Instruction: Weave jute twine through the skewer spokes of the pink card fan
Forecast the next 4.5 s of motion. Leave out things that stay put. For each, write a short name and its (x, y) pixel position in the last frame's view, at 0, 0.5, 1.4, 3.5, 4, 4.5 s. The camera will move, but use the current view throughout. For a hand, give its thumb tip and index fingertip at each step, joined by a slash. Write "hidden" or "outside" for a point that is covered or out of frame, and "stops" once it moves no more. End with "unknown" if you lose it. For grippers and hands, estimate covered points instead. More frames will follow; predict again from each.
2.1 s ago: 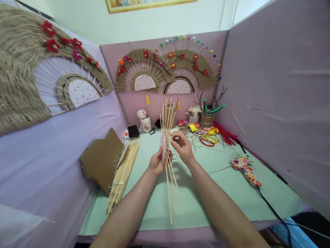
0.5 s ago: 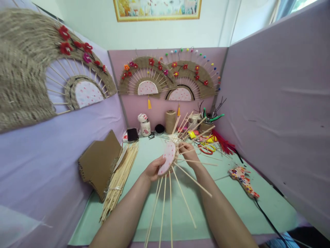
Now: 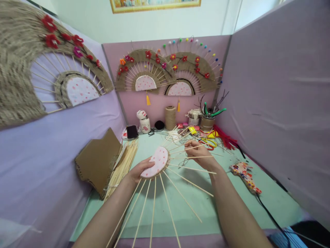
pink card fan with skewer spokes: (157, 162) (151, 160) (153, 163) (170, 151) (169, 151) (171, 153)
jute twine strand: (185, 147) (199, 142) (198, 141) hidden (179, 142) (180, 143)
left hand: (155, 164)/(160, 158) (151, 161)/(155, 156) (153, 164)/(158, 157) (170, 150)/(173, 148) (169, 151)/(171, 147) (171, 153)/(173, 148)
right hand: (184, 148)/(186, 147) (211, 139)/(208, 135) (207, 136)/(204, 135) unknown

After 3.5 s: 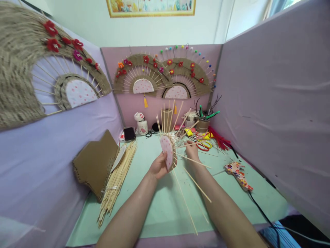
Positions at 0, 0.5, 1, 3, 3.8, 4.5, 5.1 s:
pink card fan with skewer spokes: (168, 152) (167, 152) (169, 154) (169, 158) (161, 137) (159, 140) (157, 139)
jute twine strand: hidden (176, 143) (177, 144) (179, 147) (175, 149) (170, 159) (184, 157)
left hand: (168, 150)/(171, 149) (167, 152)/(169, 148) (169, 154)/(171, 149) (165, 154)/(177, 155) (164, 139)/(164, 138) (159, 141)/(163, 140) (159, 141)/(159, 139)

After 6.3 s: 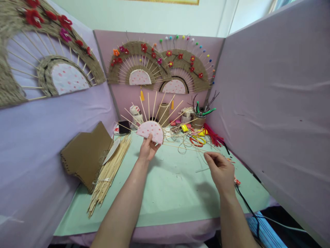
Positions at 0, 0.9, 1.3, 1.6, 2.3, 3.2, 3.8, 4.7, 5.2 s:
pink card fan with skewer spokes: (151, 132) (155, 132) (162, 137) (168, 140) (168, 140) (162, 135) stops
jute twine strand: (204, 154) (162, 159) (176, 149) (179, 147) (177, 147) (174, 148) (170, 151) (178, 149) (184, 150)
left hand: (152, 134)/(150, 131) (153, 136)/(158, 131) (161, 138)/(165, 137) (168, 143)/(171, 142) (168, 143)/(171, 141) (162, 138)/(164, 136) (161, 138)/(162, 138) (168, 144)/(168, 142) (165, 142)/(166, 139)
right hand: (206, 155)/(206, 155) (164, 174)/(160, 167) (178, 145)/(176, 143) (179, 147)/(181, 142) (177, 150)/(178, 144) (176, 147)/(177, 147) (171, 149)/(169, 154) (176, 147)/(178, 147) (184, 146)/(186, 145)

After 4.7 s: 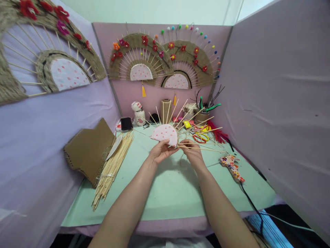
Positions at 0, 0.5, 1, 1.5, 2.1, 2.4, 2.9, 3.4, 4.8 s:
pink card fan with skewer spokes: (166, 134) (164, 133) (157, 132) (160, 133) (176, 140) (181, 144) (179, 142) (166, 135) (184, 149)
jute twine strand: (180, 146) (187, 146) (204, 143) (203, 141) (198, 139) (199, 139) (200, 139) (203, 142) (209, 144)
left hand: (169, 141)/(170, 138) (167, 139)/(168, 135) (161, 136)/(160, 135) (165, 138)/(164, 135) (177, 147)/(180, 145) (181, 151)/(185, 148) (179, 149)/(185, 147) (169, 140)/(173, 137) (180, 156)/(193, 151)
right hand: (179, 143)/(180, 144) (186, 142)/(189, 142) (216, 141)/(214, 142) (214, 139)/(215, 134) (204, 139)/(206, 135) (204, 140)/(207, 135) (206, 139)/(209, 135) (214, 139)/(216, 137) (209, 141)/(212, 140)

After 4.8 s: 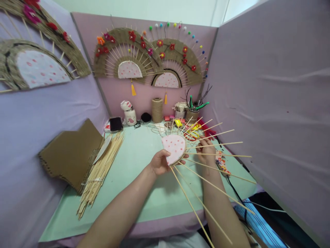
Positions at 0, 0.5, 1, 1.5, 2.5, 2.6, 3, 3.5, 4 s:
pink card fan with skewer spokes: (175, 147) (173, 147) (161, 139) (155, 138) (162, 147) (157, 145) (154, 148) (155, 150) (145, 142)
jute twine strand: (198, 142) (199, 141) (202, 139) (203, 139) (186, 133) (181, 130) (176, 131) (182, 131) (183, 132)
left hand: (171, 155)/(183, 149) (168, 153)/(180, 147) (157, 146)/(168, 141) (152, 144)/(162, 139) (159, 150)/(170, 150) (155, 147)/(165, 146) (150, 151)/(163, 145) (151, 153)/(163, 147) (143, 143)/(153, 136)
right hand: (198, 138)/(202, 138) (200, 137)/(204, 138) (206, 136)/(210, 135) (208, 137)/(212, 135) (186, 130)/(189, 130) (182, 128)/(184, 128) (176, 129)/(178, 130) (182, 129)/(185, 130) (192, 128)/(193, 127)

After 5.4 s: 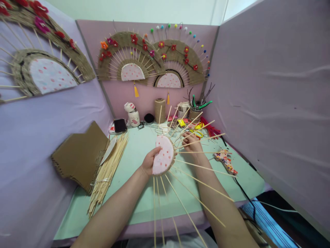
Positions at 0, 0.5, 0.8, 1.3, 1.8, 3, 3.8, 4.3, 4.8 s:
pink card fan with skewer spokes: (164, 154) (162, 160) (162, 161) (160, 158) (159, 157) (162, 164) (164, 164) (167, 166) (166, 168)
jute twine strand: (182, 137) (181, 138) (181, 138) (188, 132) (193, 133) (176, 138) (188, 134) (198, 132) (164, 135)
left hand: (160, 148)/(171, 150) (159, 155)/(170, 151) (159, 156)/(172, 146) (157, 152)/(167, 143) (157, 150)/(168, 145) (160, 158)/(172, 153) (162, 158)/(173, 155) (165, 161)/(178, 151) (163, 162)/(177, 158)
right hand: (183, 133)/(186, 133) (180, 134)/(182, 134) (180, 134)/(182, 134) (193, 129)/(195, 128) (209, 128)/(209, 127) (178, 136)/(181, 133) (196, 128)/(198, 127) (211, 126)/(212, 124) (168, 132)/(168, 130)

